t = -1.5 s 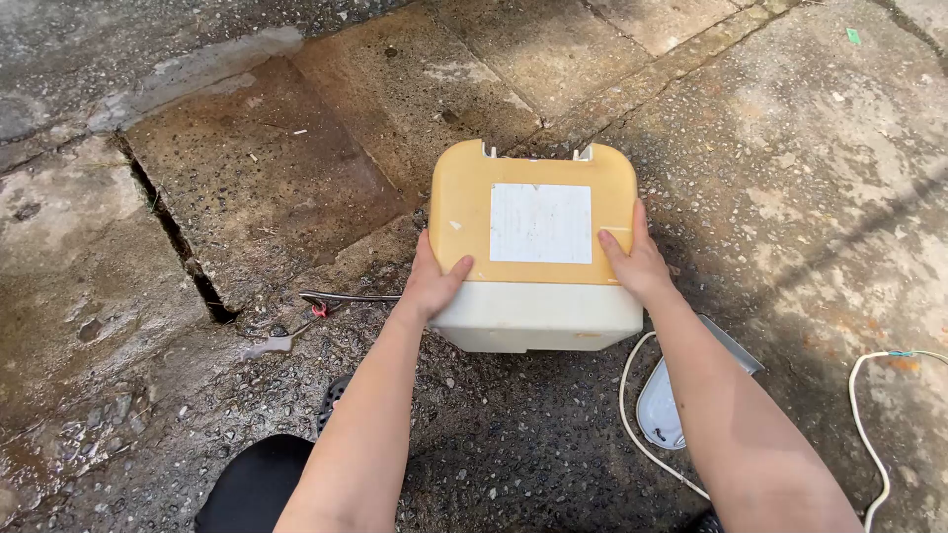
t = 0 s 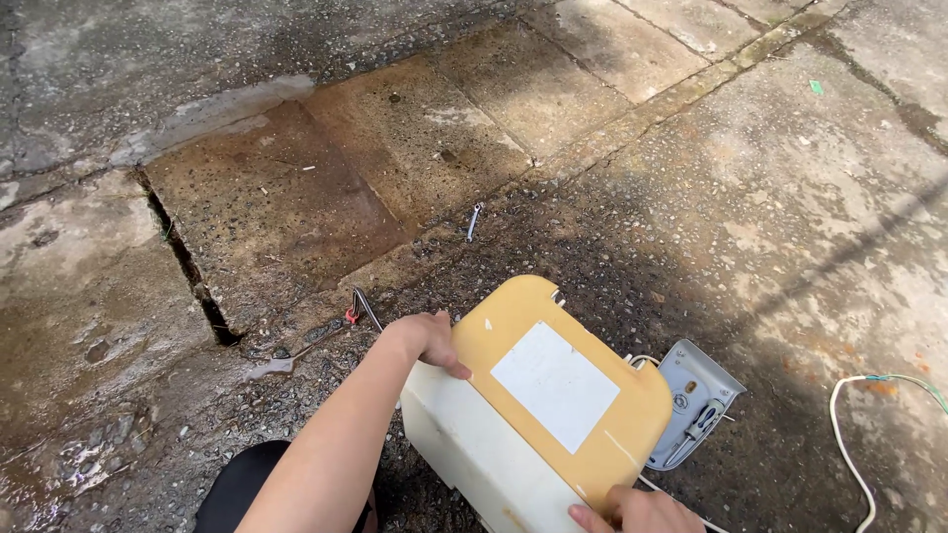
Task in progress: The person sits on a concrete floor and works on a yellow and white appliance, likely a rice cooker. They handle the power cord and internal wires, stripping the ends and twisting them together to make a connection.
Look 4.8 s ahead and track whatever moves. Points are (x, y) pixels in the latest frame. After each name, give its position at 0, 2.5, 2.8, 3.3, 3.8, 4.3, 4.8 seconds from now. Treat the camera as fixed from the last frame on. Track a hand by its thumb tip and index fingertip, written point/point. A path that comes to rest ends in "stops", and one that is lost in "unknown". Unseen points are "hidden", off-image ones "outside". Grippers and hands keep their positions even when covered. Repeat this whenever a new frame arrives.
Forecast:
yellow and white appliance: (533, 412) (500, 357) stops
white power cord: (852, 462) (852, 462) (852, 462) (852, 462) (886, 521) (932, 503) (912, 365)
left hand: (469, 378)/(442, 325) (654, 351)/(647, 358) (612, 331)/(609, 313) (612, 355)/(605, 321) (611, 358)/(600, 325) stops
right hand: (568, 511)/(608, 509) (565, 354)/(574, 345) (578, 343)/(569, 329) (674, 451)/(667, 442) (651, 456)/(653, 455) (763, 370)/(759, 372) (796, 334)/(757, 319)

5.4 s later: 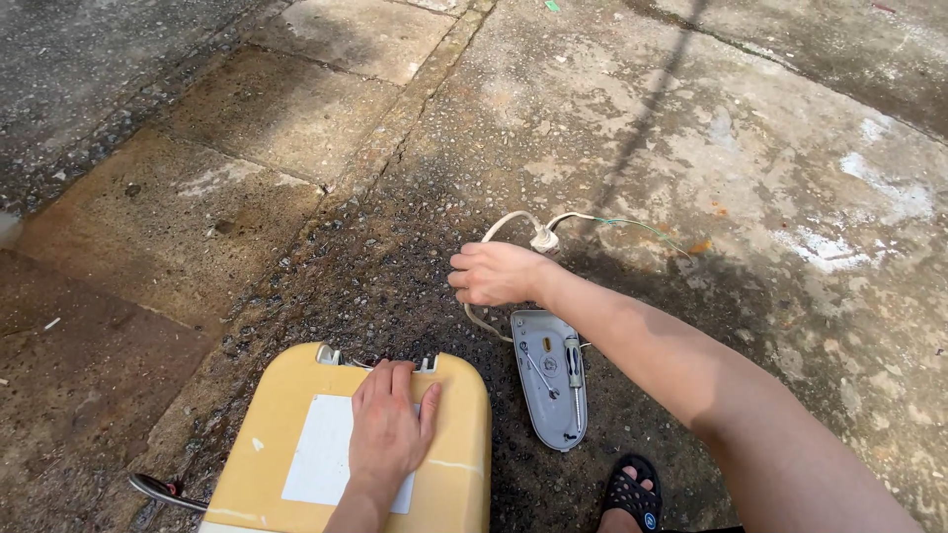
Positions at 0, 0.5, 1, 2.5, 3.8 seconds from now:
white power cord: (544, 234) (505, 251) (356, 132) outside outside
left hand: (436, 388)/(414, 368) (437, 385)/(416, 365) (443, 384)/(416, 360) outside outside/(25, 458)
right hand: (469, 292)/(475, 293) (389, 288)/(399, 287) (207, 189)/(214, 192) outside outside

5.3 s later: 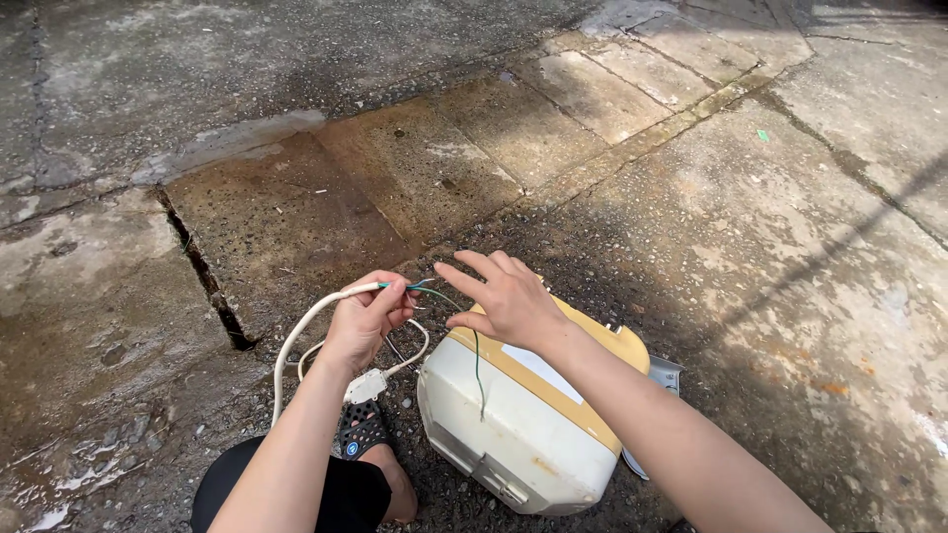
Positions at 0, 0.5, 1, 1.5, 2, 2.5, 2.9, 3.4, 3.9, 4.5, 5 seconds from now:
yellow and white appliance: (526, 407) (527, 392) (525, 377) (527, 379) (524, 377) (524, 374) (530, 375) stops
white power cord: (296, 348) (333, 412) (365, 395) (370, 371) (395, 368) (395, 362) (403, 348) (340, 338) (347, 341) (352, 328) (358, 335)
left hand: (402, 282)/(409, 282) (333, 271)/(334, 263) (323, 269)/(319, 274) (358, 260)/(361, 264) (377, 269)/(385, 272) (358, 261)/(363, 265) (367, 267)/(377, 271) (388, 284)/(397, 290) (411, 291)/(420, 292) (417, 286)/(425, 289) (422, 301)/(426, 301)
right hand: (445, 320)/(440, 265) (483, 444)/(460, 381) (451, 371)/(465, 329) (441, 336)/(442, 345) (435, 314)/(436, 283) (572, 347)/(608, 339) (576, 348)/(607, 351) (575, 348)/(604, 353) (573, 348)/(602, 355) (587, 317)/(600, 339) (550, 307)/(577, 305)

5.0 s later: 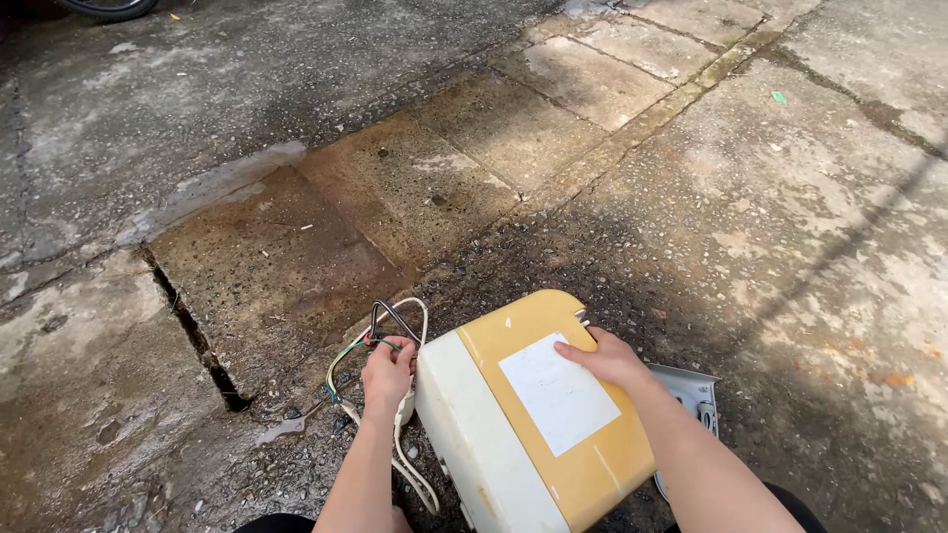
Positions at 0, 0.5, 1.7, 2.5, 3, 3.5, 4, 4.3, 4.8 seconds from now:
white power cord: (338, 397) (332, 385) stops
left hand: (406, 347)/(411, 346) (409, 348)/(408, 351) (413, 351)/(417, 346) (406, 343)/(413, 350) (401, 345)/(392, 345) (404, 350)/(395, 349) (405, 349)/(395, 351) stops

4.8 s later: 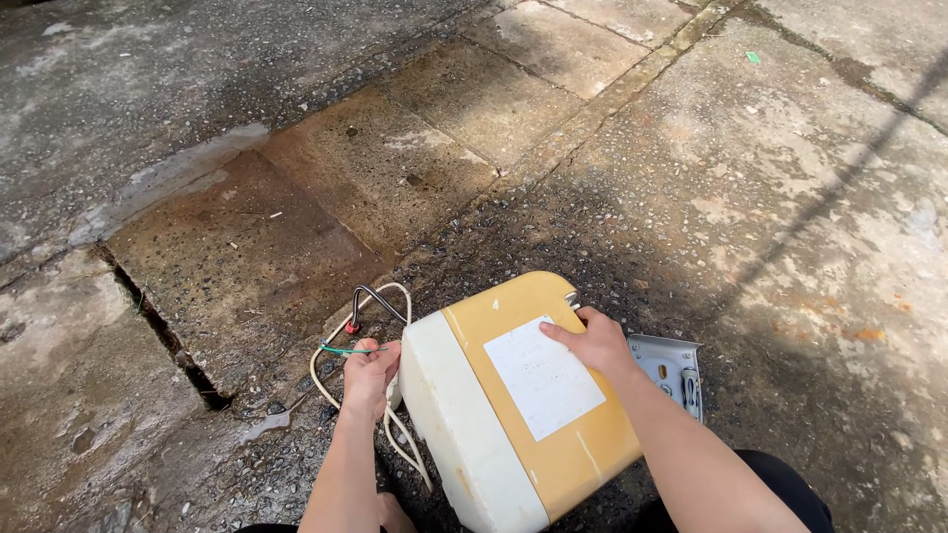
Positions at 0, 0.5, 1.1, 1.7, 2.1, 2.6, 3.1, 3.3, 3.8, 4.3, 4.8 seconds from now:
left hand: (398, 345)/(379, 347) (375, 339)/(387, 342) (388, 333)/(395, 342) (364, 333)/(394, 337) (392, 337)/(378, 342) (376, 338)/(381, 342) (384, 343)/(367, 358) stops

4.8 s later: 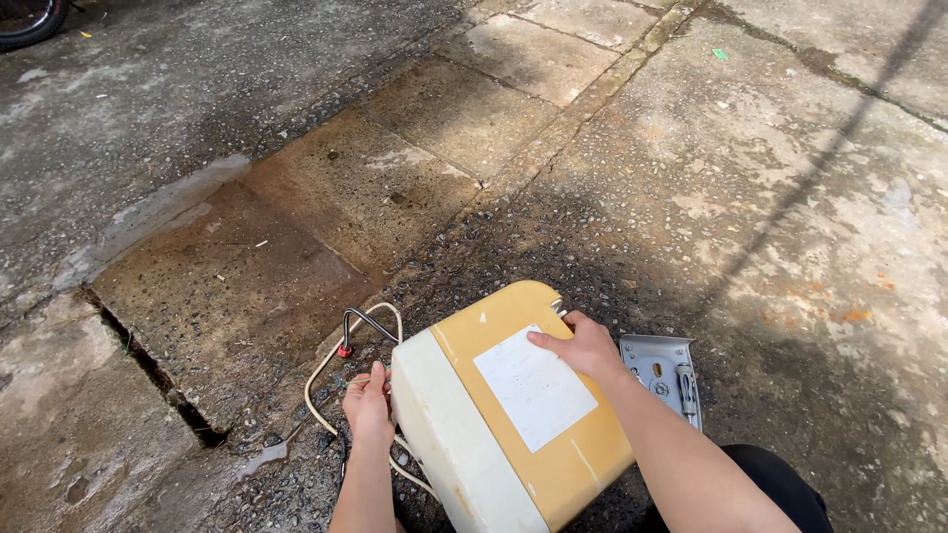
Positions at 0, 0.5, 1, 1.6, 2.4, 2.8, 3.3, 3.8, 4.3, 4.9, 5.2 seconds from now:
right hand: (530, 337)/(556, 327) (530, 335)/(556, 327) (530, 336)/(557, 327) (531, 329)/(569, 309) (562, 306)/(565, 325) (569, 312)/(573, 336) (566, 318)/(578, 336) (562, 314)/(562, 326) stops

